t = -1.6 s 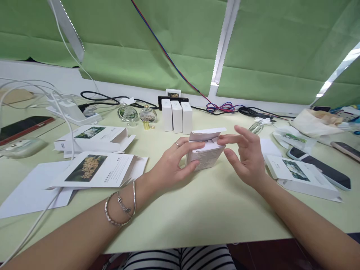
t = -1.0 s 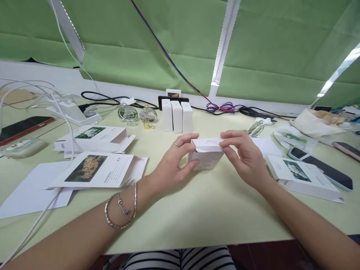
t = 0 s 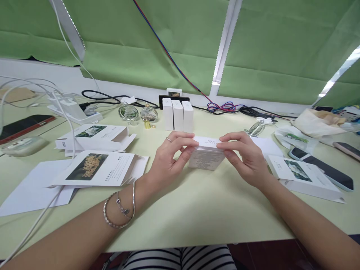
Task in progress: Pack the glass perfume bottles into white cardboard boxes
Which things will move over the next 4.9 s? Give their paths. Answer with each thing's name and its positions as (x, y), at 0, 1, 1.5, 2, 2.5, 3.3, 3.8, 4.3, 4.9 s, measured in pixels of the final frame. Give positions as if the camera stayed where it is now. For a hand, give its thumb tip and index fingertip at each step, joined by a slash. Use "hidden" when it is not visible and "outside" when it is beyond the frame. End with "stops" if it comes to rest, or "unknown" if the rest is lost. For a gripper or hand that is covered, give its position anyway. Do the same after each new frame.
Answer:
small white printed carton: (206, 154) (210, 128) (197, 116) (193, 114) (194, 117) stops
white carton with yellow flower picture: (97, 170) (97, 170) (97, 170) (97, 170) (97, 170) (95, 169) (186, 145) (193, 150) (190, 151)
left hand: (190, 148)/(197, 146) (193, 160)/(198, 150) (193, 163)/(200, 155) (194, 164)/(200, 157) (196, 175)/(202, 176) (199, 177)/(201, 178) (198, 169)/(205, 170) (190, 160)/(185, 140) (192, 162)/(184, 139)
right hand: (228, 150)/(217, 149) (215, 133)/(215, 121) (190, 128)/(196, 110) (188, 123)/(192, 109) (174, 117)/(183, 93) (104, 194)/(120, 161) (198, 156)/(198, 131) (204, 162)/(203, 135) (208, 152)/(205, 138)

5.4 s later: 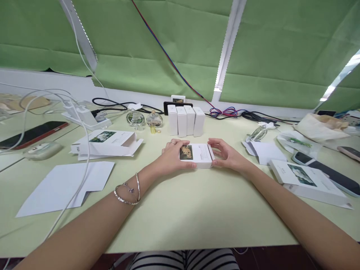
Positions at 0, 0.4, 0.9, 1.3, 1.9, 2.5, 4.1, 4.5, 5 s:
white carton with yellow flower picture: (195, 154) (195, 155) (195, 154) (196, 155) (195, 155) (197, 155) (210, 144) (213, 145) (216, 143)
plain white folding cardboard insert: (67, 186) (67, 186) (67, 186) (67, 186) (67, 186) (67, 186) (73, 191) (169, 176) (190, 162)
left hand: (197, 166)/(189, 143) (197, 166)/(189, 143) (197, 166)/(189, 143) (197, 166)/(189, 143) (198, 167)/(190, 144) (199, 166)/(190, 143) (136, 222)/(128, 196) (202, 231)/(192, 190) (189, 161)/(192, 148)
right hand: (212, 163)/(208, 142) (212, 164)/(210, 152) (212, 164)/(210, 152) (212, 156)/(211, 147) (210, 156)/(208, 145) (206, 166)/(209, 140) (217, 153)/(217, 144) (212, 153)/(210, 142) (204, 170)/(198, 154)

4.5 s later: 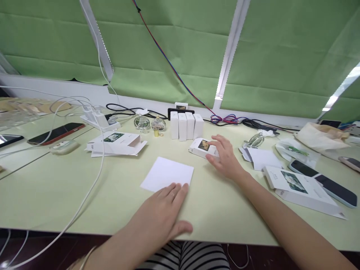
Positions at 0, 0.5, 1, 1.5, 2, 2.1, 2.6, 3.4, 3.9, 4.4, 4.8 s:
plain white folding cardboard insert: (168, 176) (188, 164) (189, 167) (190, 168) (192, 163) (194, 160) (194, 162) (193, 164) (193, 164) (193, 163) (197, 154)
left hand: (192, 225)/(187, 189) (186, 162)/(190, 151) (183, 180)/(189, 153) (182, 179)/(192, 157) (186, 170)/(189, 150) (184, 166)/(186, 147) (178, 166)/(186, 152) (177, 171)/(185, 159) (176, 172)/(186, 160) (176, 171)/(187, 158) (183, 149)/(180, 136)
right hand: (207, 156)/(207, 146) (199, 171)/(194, 157) (197, 180)/(195, 163) (197, 184)/(195, 160) (201, 179)/(199, 160) (202, 176)/(202, 158) (203, 176)/(201, 158) (203, 179)/(201, 160) (203, 179)/(201, 161) (203, 178)/(202, 161) (206, 168)/(208, 151)

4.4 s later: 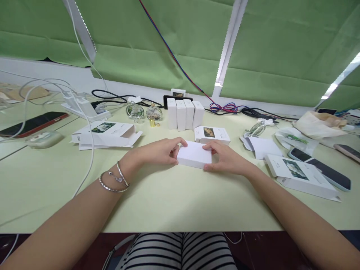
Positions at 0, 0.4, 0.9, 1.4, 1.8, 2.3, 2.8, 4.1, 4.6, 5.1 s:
white carton with yellow flower picture: (212, 134) (212, 134) (212, 134) (212, 134) (211, 137) (208, 144) (204, 144) (203, 143) (202, 143) (200, 136)
plain white folding cardboard insert: (194, 154) (199, 143) (191, 136) (187, 132) (175, 121) (174, 123) (180, 128) hidden (177, 137) (181, 125)
left hand: (176, 162)/(187, 148) (183, 139)/(179, 125) (200, 158)/(204, 142) (197, 152)/(194, 133) (187, 137)/(184, 124) (186, 141)/(190, 126) (190, 150)/(188, 133) unknown
right hand: (205, 168)/(203, 152) (208, 158)/(210, 141) (202, 157)/(203, 137) (212, 144)/(217, 125) (216, 146)/(220, 136) (217, 153)/(212, 141) (213, 156)/(212, 141) (208, 159)/(210, 142) (209, 158)/(210, 142) (210, 152)/(211, 140)

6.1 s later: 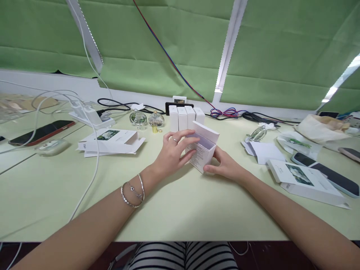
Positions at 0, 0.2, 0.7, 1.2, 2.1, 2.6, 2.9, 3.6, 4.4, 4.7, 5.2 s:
white carton with yellow flower picture: (202, 151) (203, 151) (203, 151) (218, 136) (202, 146) (204, 143) (210, 144) (206, 147) (205, 142) stops
plain white folding cardboard insert: (205, 142) (206, 142) (207, 141) (220, 127) (202, 150) (205, 144) (211, 143) (207, 150) (217, 172) stops
left hand: (193, 149)/(198, 141) (193, 150)/(201, 145) (197, 152)/(202, 143) (183, 141)/(180, 125) (193, 151)/(190, 153) (189, 145)/(193, 144) (190, 150)/(193, 141) (193, 151)/(193, 151) (188, 155)/(202, 156) (189, 150)/(199, 147) (196, 152)/(197, 133)
right hand: (203, 168)/(200, 147) (204, 164)/(202, 146) (203, 164)/(202, 147) (219, 145)/(222, 138) (214, 153)/(208, 141) (213, 153)/(208, 141) (214, 155)/(207, 145) (217, 155)/(208, 144) (224, 148)/(215, 136) (223, 149)/(215, 138) (210, 155)/(207, 144)

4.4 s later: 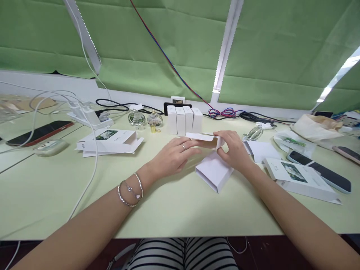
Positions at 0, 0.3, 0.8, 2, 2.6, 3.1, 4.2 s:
white carton with yellow flower picture: (202, 141) (204, 140) (201, 141) (188, 135) stops
plain white folding cardboard insert: (214, 171) (214, 171) (214, 171) (205, 162) (208, 155) (206, 156) (202, 157)
left hand: (186, 154)/(200, 155) (187, 149)/(197, 146) (193, 151)/(194, 133) (189, 149)/(184, 128) (188, 150)/(186, 130) (188, 151)/(186, 131) (186, 156)/(186, 129)
right hand: (221, 147)/(213, 136) (221, 148)/(213, 137) (208, 154)/(204, 143) (205, 171)/(203, 149) (207, 156)/(210, 145) (210, 169)/(208, 149) (205, 161)/(205, 151)

